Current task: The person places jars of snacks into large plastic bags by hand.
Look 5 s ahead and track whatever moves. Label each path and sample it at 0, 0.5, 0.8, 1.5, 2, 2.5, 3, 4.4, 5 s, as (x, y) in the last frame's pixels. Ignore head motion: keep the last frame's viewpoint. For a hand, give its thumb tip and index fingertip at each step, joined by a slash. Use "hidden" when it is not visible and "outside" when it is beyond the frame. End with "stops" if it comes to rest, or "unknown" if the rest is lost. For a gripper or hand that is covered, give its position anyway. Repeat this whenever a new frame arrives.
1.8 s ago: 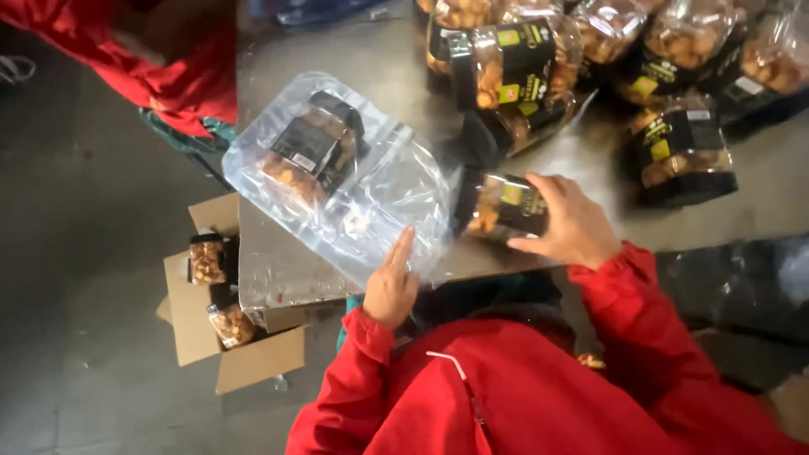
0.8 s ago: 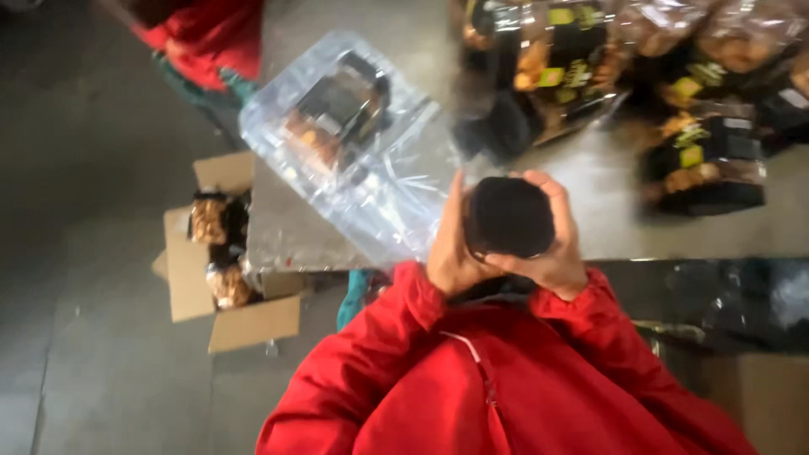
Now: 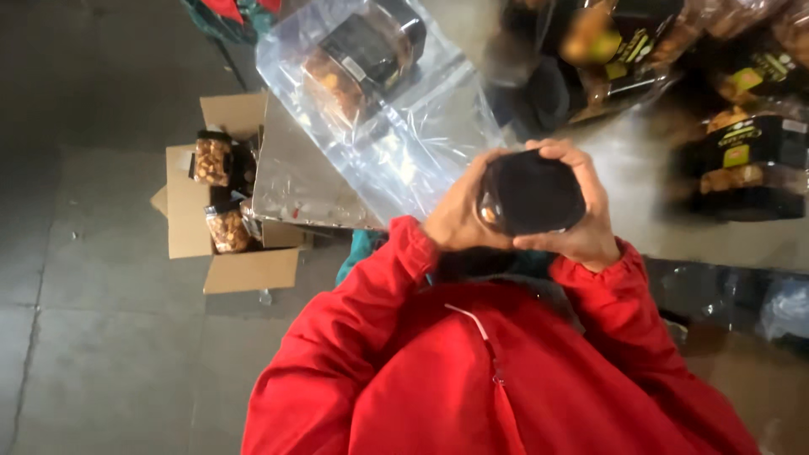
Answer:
black-lidded snack jar: (531, 195) (531, 184) (525, 188) (529, 186) (555, 176) (525, 196) (532, 186) (556, 176) (563, 236)
left hand: (518, 247)/(511, 151) (538, 227)/(491, 148) (511, 246)/(514, 141) (526, 242)/(509, 139) (552, 221)/(508, 142) (508, 251)/(511, 150) (522, 240)/(501, 147) (457, 224)/(454, 177) (439, 247)/(466, 206)
right hand: (517, 246)/(543, 154) (502, 224)/(565, 144) (551, 236)/(551, 127) (602, 198)/(584, 125) (513, 208)/(577, 150) (518, 251)/(528, 144) (507, 230)/(542, 149) (531, 231)/(590, 164) (601, 263)/(581, 211)

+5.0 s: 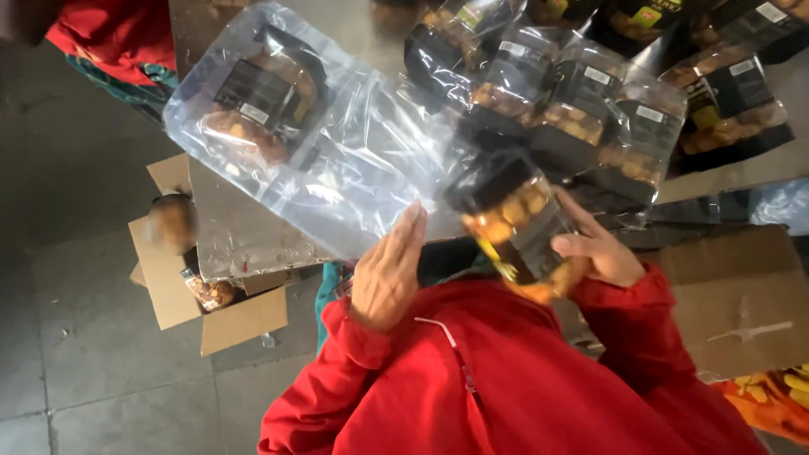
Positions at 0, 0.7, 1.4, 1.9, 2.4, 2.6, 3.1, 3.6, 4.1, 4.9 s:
black-lidded snack jar: (516, 225) (444, 197) (345, 141) (324, 146) stops
black-lidded snack jar: (731, 104) (731, 104) (731, 104) (731, 104) (739, 119) (740, 126) (591, 186) (462, 205) (430, 201) (446, 213)
large clear plastic bag: (313, 136) (302, 160) (333, 153) (311, 145) (309, 150) (313, 157) (307, 151) stops
left hand: (402, 256)/(418, 212) (409, 269)/(435, 225) (437, 295)/(473, 248) (409, 265)/(402, 210) (403, 264)/(400, 212) (405, 267)/(403, 215) (445, 265)/(403, 150) (451, 265)/(402, 177) (444, 248)/(412, 171) (454, 266)/(420, 171)
right hand: (562, 243)/(538, 194) (499, 184)/(454, 191) (376, 203)/(389, 177) (483, 265)/(479, 235) (706, 154)/(796, 134) (705, 165)/(795, 145) (609, 247)/(669, 182) (495, 228)/(510, 127) (533, 154)/(470, 127) (458, 261)/(449, 159)

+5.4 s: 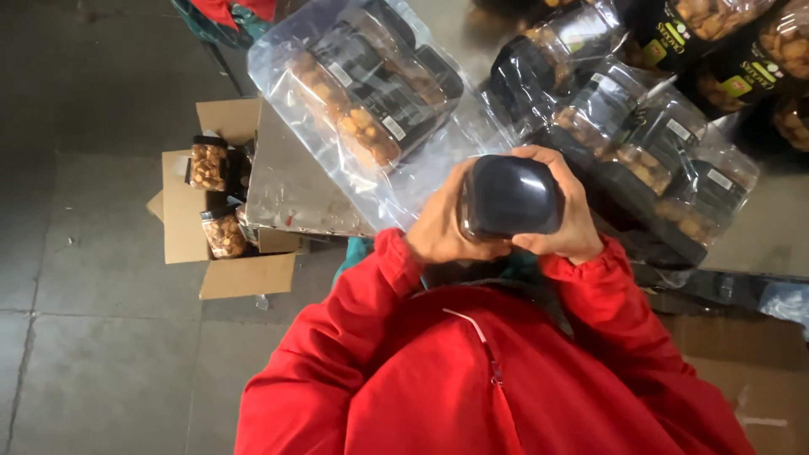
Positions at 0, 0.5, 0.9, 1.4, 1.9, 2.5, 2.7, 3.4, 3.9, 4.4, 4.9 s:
black-lidded snack jar: (509, 200) (491, 211) (607, 219) (545, 205) (514, 210) (529, 207) (527, 225) (556, 221) (540, 238) (534, 268) (480, 177)
large clear plastic bag: (377, 114) (377, 114) (378, 115) (381, 107) (378, 131) (378, 131) (378, 131) (338, 149) (341, 152) (351, 152) (402, 130)
left hand: (502, 254)/(489, 159) (479, 192)/(465, 149) (464, 238)/(465, 198) (465, 223)/(484, 183) (456, 193)/(495, 147) (471, 226)/(494, 188) (465, 222)/(481, 182) (452, 248)/(463, 225) (445, 249)/(460, 210) (441, 251)/(466, 198) (470, 264)/(499, 224)
right hand: (514, 239)/(519, 155) (497, 251)/(504, 193) (642, 256)/(622, 237) (572, 242)/(561, 209) (526, 238)/(541, 179) (539, 233)/(550, 183) (545, 247)/(547, 202) (583, 263)/(595, 238) (585, 238)/(562, 230) (576, 257)/(550, 238) (509, 207)/(481, 198)

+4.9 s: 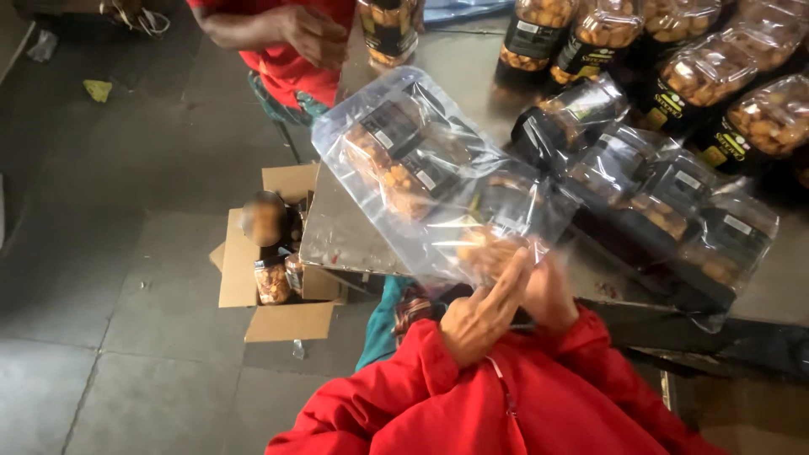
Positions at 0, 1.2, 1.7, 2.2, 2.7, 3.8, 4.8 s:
black-lidded snack jar: (502, 224) (436, 208) stops
large clear plastic bag: (436, 179) (423, 197) (426, 196) (421, 190) stops
left hand: (495, 304)/(520, 267) (476, 294)/(487, 271) (430, 250)/(385, 216) (516, 311)/(523, 290) (502, 294)/(500, 273) (502, 293)/(501, 269) (502, 310)/(515, 290)
right hand: (530, 254)/(504, 246) (510, 266)/(518, 253) (557, 241)/(568, 212) (495, 293)/(516, 257) (497, 291)/(475, 262) (498, 287)/(477, 261) (615, 258)/(616, 249)

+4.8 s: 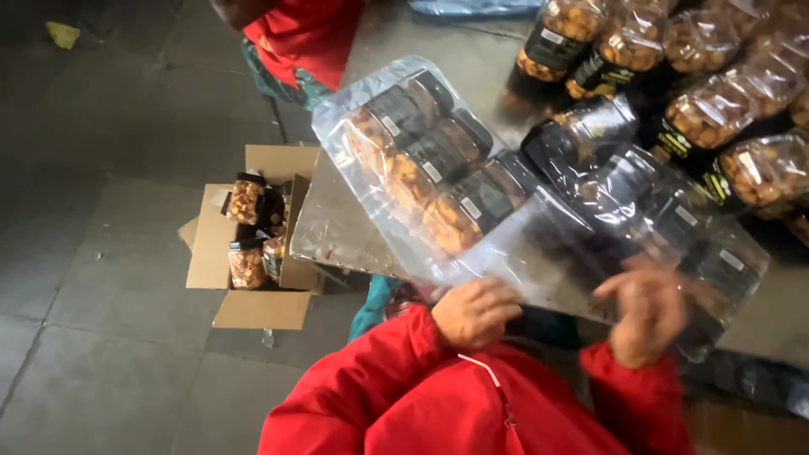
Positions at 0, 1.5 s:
left hand: (502, 320)/(520, 301) (472, 249)/(488, 245)
right hand: (626, 281)/(627, 272) (515, 278)/(517, 272)

